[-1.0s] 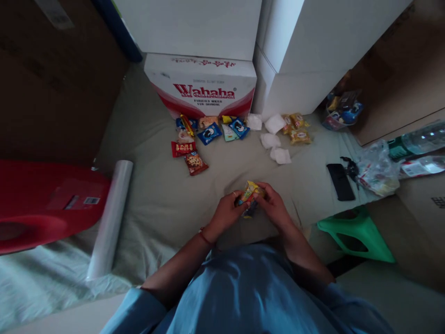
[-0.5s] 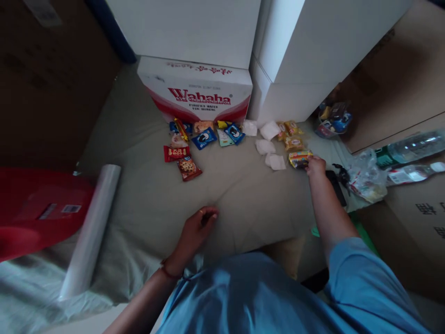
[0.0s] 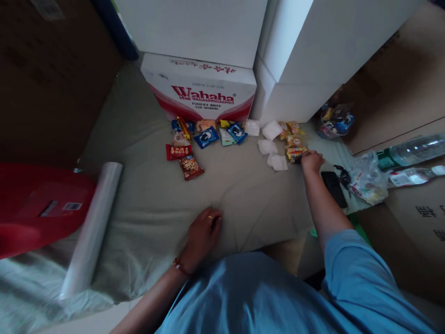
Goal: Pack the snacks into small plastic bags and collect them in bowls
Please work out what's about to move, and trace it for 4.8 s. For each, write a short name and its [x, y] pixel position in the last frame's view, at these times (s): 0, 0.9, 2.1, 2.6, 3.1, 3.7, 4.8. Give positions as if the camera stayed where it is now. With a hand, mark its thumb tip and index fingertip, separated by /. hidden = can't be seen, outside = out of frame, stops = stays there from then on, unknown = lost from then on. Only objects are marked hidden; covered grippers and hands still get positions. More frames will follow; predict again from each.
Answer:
small clear plastic bag: [280, 162] [251, 191] [240, 201] [233, 195] [239, 202] [238, 214] [238, 200]
left hand: [219, 218]/[222, 218] [241, 204]/[237, 193] [236, 199]/[236, 204] [218, 186]/[220, 189] [227, 193]/[230, 195] [229, 196]/[229, 203] [231, 197]/[231, 200]
right hand: [306, 152]/[308, 153] [261, 189]/[261, 189] [247, 195]/[249, 203] [263, 194]/[264, 200] [246, 186]/[246, 193] [240, 196]/[240, 201] [240, 197]/[242, 200]

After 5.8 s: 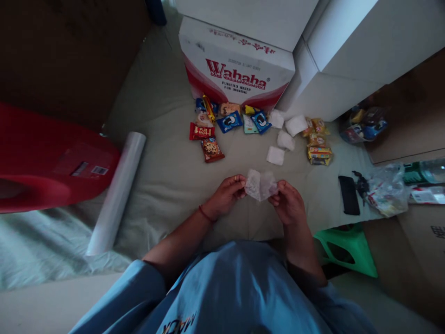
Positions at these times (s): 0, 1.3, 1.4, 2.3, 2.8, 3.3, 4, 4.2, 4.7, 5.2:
small clear plastic bag: [261, 186] [263, 193] [263, 194] [256, 181] [254, 182] [255, 181] [267, 196] [278, 191] [277, 199] [261, 200]
left hand: [248, 183]/[246, 187] [226, 171]/[220, 174] [226, 169]/[221, 171] [269, 190]/[263, 194] [263, 187]/[258, 193] [262, 188]/[258, 194] [266, 191]/[262, 196] [257, 182]/[254, 186] [261, 195]/[257, 188] [248, 172]/[247, 183]
right hand: [279, 185]/[280, 192] [301, 211]/[300, 210] [299, 213]/[297, 213] [286, 222]/[277, 217] [278, 225]/[267, 224] [273, 227]/[263, 229] [271, 186]/[269, 191] [285, 188]/[284, 193] [282, 188]/[280, 190] [272, 188]/[271, 192]

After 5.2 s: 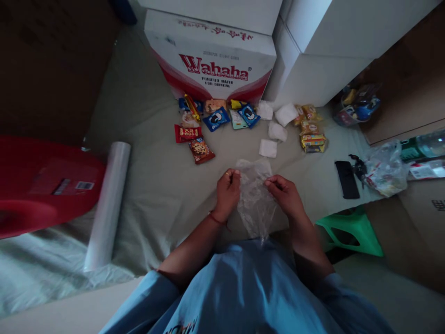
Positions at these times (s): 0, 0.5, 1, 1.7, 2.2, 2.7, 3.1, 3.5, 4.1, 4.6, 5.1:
small clear plastic bag: [255, 196] [241, 182] [244, 182] [249, 173] [251, 175] [246, 172] [246, 173] [244, 171] [243, 168] [255, 178] [254, 171]
left hand: [239, 169]/[240, 180] [222, 161]/[225, 174] [220, 161]/[224, 173] [264, 203]/[272, 197] [266, 205]/[271, 200] [271, 204]/[269, 200] [266, 204]/[268, 205] [271, 205]/[270, 202] [269, 195]/[268, 199] [263, 187]/[262, 194] [240, 180]/[235, 184]
right hand: [265, 182]/[265, 185] [262, 200]/[263, 200] [259, 197]/[262, 203] [277, 186]/[277, 195] [289, 197]/[287, 199] [282, 203]/[282, 204] [290, 194]/[284, 201] [284, 194]/[281, 198] [270, 197]/[268, 201] [296, 186]/[286, 188] [272, 183]/[272, 186]

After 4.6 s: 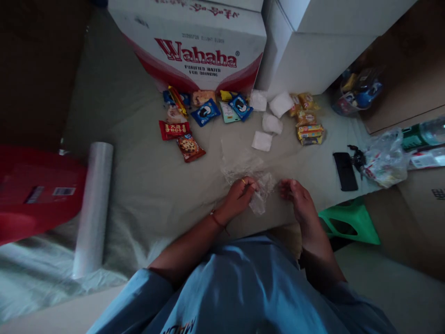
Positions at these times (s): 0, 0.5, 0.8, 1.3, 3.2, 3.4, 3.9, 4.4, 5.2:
small clear plastic bag: [248, 174] [247, 168] [249, 181] [254, 181] [237, 199] [237, 198] [234, 197] [234, 180] [231, 195]
left hand: [257, 184]/[257, 191] [232, 178]/[228, 182] [233, 190]/[232, 179] [231, 173]/[230, 182] [216, 179]/[231, 180] [203, 177]/[220, 179] [192, 177]/[192, 174] [218, 185]/[215, 166] [216, 199]/[210, 177]
right hand: [291, 181]/[282, 183] [267, 180]/[267, 182] [267, 181]/[267, 184] [279, 187]/[279, 190] [246, 172]/[243, 169] [255, 159]/[255, 165] [260, 148]/[260, 159] [257, 167]/[259, 156] [248, 185]/[244, 170]

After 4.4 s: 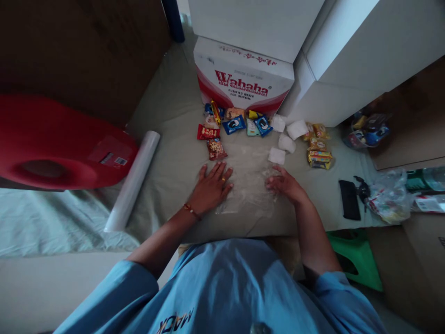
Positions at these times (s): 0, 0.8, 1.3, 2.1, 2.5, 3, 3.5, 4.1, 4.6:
small clear plastic bag: [247, 184] [241, 197] [239, 202] stops
dark red cookie packet: [216, 149] [216, 149] [216, 149] [205, 136] [208, 137] [252, 194] [250, 201] [250, 189] [259, 189]
red snack packet with lettering: [208, 133] [208, 133] [208, 133] [200, 133] [205, 138] [255, 191] [252, 187] [248, 190] [257, 191]
left hand: [232, 185]/[233, 169] [228, 196]/[227, 177] [226, 197]/[227, 178] [224, 200]/[225, 182] stops
right hand: [269, 176]/[271, 169] [257, 191]/[256, 177] [239, 151]/[241, 155] [204, 141]/[203, 133] [209, 142]/[210, 132] [248, 178]/[245, 177] [251, 210]/[250, 196] [255, 194]/[255, 185] [262, 196]/[260, 180]

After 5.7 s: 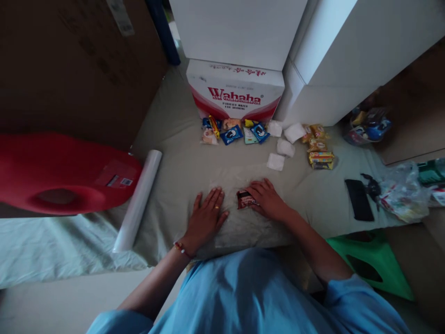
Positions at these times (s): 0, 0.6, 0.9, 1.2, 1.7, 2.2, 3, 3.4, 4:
dark red cookie packet: [247, 199] [254, 197] [257, 189] [254, 197] [270, 185] [250, 196] [239, 202] [242, 204] [240, 201]
red snack packet with lettering: [245, 201] [252, 200] [255, 196] [252, 200] [268, 187] [244, 206] [236, 205] stops
right hand: [251, 205]/[244, 190] [257, 201]/[251, 190] [258, 194]/[256, 182] [257, 203]/[254, 189] [272, 190]/[267, 179] [252, 200]/[248, 187] [239, 208]/[240, 194] [245, 210]/[244, 197] [240, 211]/[234, 190]

